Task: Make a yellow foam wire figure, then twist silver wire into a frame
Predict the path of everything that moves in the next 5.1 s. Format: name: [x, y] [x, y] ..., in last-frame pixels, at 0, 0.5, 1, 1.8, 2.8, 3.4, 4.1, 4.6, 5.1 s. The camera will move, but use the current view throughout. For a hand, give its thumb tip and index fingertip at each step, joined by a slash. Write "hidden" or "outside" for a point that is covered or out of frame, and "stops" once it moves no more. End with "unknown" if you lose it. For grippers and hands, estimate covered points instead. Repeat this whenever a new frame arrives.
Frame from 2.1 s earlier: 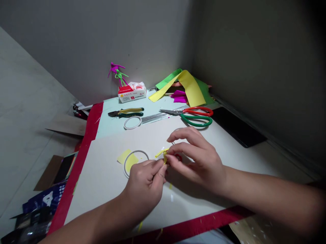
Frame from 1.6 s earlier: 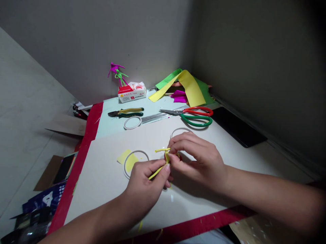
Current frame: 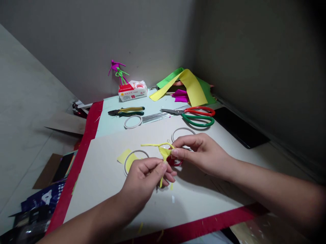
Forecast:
yellow foam wire figure: [164, 152] [163, 149] [158, 147] [159, 144] [169, 157] [172, 163] [173, 168] [174, 166] [173, 161]
left hand: [170, 163]/[175, 174] [167, 162]/[172, 168] [164, 158]/[172, 167] [166, 157]/[176, 156] [160, 159]/[163, 178] [168, 169]/[172, 194] [168, 176]/[179, 169] [167, 177]/[174, 180] [160, 164]/[169, 169]
right hand: [170, 151]/[171, 156] [174, 148]/[169, 149] [169, 149]/[166, 149] [169, 150]/[168, 150] [170, 163]/[166, 147] [186, 157]/[183, 164] [177, 159]/[179, 162] [175, 156]/[178, 159] [174, 151]/[178, 154]

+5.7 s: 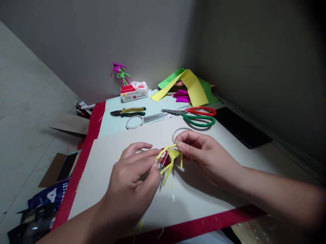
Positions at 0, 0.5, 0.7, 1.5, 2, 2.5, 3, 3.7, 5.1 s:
yellow foam wire figure: [173, 155] [173, 153] [173, 153] [162, 135] [158, 136] [165, 132] [166, 132] [166, 129] [116, 127]
left hand: [157, 163]/[172, 166] [160, 166]/[171, 167] [164, 165]/[168, 172] [158, 155]/[164, 156] [159, 161]/[164, 162] [149, 154]/[154, 154] [158, 148]/[159, 149] [142, 152]/[150, 159] [123, 147]/[128, 152]
right hand: [175, 144]/[178, 146] [175, 143]/[176, 146] [177, 143]/[174, 142] [184, 145]/[193, 143] [168, 151]/[163, 144] [172, 146]/[176, 148] [172, 149]/[178, 151] [173, 147]/[176, 149] [172, 156]/[165, 156]

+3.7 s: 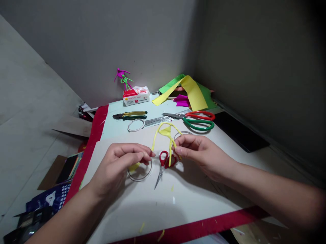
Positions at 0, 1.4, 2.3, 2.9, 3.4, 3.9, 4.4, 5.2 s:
yellow foam wire figure: [167, 132] [113, 136] [112, 154] [139, 142] [136, 138] stops
small yellow foam piece: [134, 167] [134, 167] [134, 167] [134, 167] [127, 162] [115, 145] hidden hidden
small red-handled scissors: [163, 165] [166, 163] [171, 156] [175, 151] stops
left hand: [145, 153]/[152, 160] [126, 149]/[131, 154] [128, 165]/[131, 169] [120, 160]/[120, 156] [118, 157]/[119, 161] [102, 143]/[103, 143] [130, 167]/[135, 165] [124, 151]/[127, 142]
right hand: [174, 149]/[176, 151] [173, 158]/[165, 158] [136, 175]/[137, 149] [140, 140]/[150, 142] [148, 145]/[151, 147] [148, 199]/[147, 190] [127, 179]/[105, 169] [134, 158]/[120, 156]

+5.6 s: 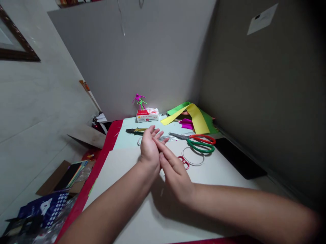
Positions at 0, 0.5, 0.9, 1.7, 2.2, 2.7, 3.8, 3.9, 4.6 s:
small yellow foam piece: hidden hidden hidden [153, 143] [153, 144] [165, 142] hidden hidden hidden
left hand: [152, 127]/[156, 126] [157, 131]/[164, 123] [140, 124]/[147, 125] [145, 124]/[152, 122] [130, 122]/[142, 111] [148, 122]/[159, 123] [161, 130]/[164, 126] [162, 132]/[165, 128] [166, 143]/[166, 143]
right hand: [159, 153]/[153, 138] [161, 142]/[157, 126] [153, 167]/[150, 139] [155, 147]/[154, 147] [162, 167]/[145, 156] [160, 145]/[157, 143] [158, 143]/[161, 149] [159, 141]/[160, 148] [164, 136]/[164, 146]

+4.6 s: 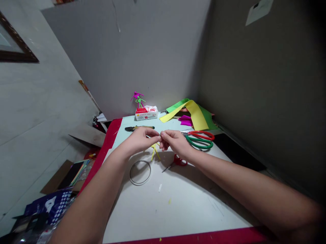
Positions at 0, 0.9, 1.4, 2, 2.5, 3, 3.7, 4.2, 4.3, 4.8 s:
small yellow foam piece: hidden hidden [152, 148] hidden hidden [148, 152] [157, 161] [163, 169] [163, 167] [164, 165]
left hand: [162, 138]/[163, 139] [157, 140]/[157, 141] [154, 149]/[154, 155] [150, 147]/[156, 158] [153, 153]/[151, 161] [150, 153]/[149, 156] [165, 170]/[159, 177] [165, 169]/[168, 176] [165, 168]/[165, 178] [165, 167]/[167, 169]
right hand: [159, 132]/[161, 142] [156, 141]/[157, 147] [151, 148]/[152, 150] [152, 146]/[151, 151] [151, 152]/[152, 155] [147, 157]/[145, 151] [165, 168]/[158, 168] [166, 167]/[165, 170] [166, 166]/[165, 169] [167, 161]/[168, 165]

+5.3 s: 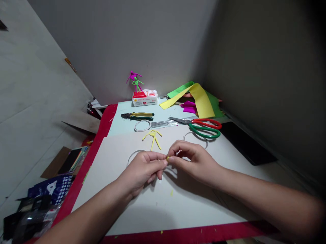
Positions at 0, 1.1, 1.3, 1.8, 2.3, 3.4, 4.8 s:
left hand: [170, 161]/[170, 165] [166, 158]/[167, 164] [170, 158]/[172, 164] [167, 157]/[165, 165] [168, 158]/[170, 163] [169, 158]/[169, 157] [167, 157]/[160, 166]
right hand: [169, 158]/[170, 159] [168, 158]/[170, 160] [169, 157]/[171, 158] [173, 161]/[168, 161] [178, 159]/[171, 163] [170, 158]/[171, 160] [169, 156]/[169, 154]

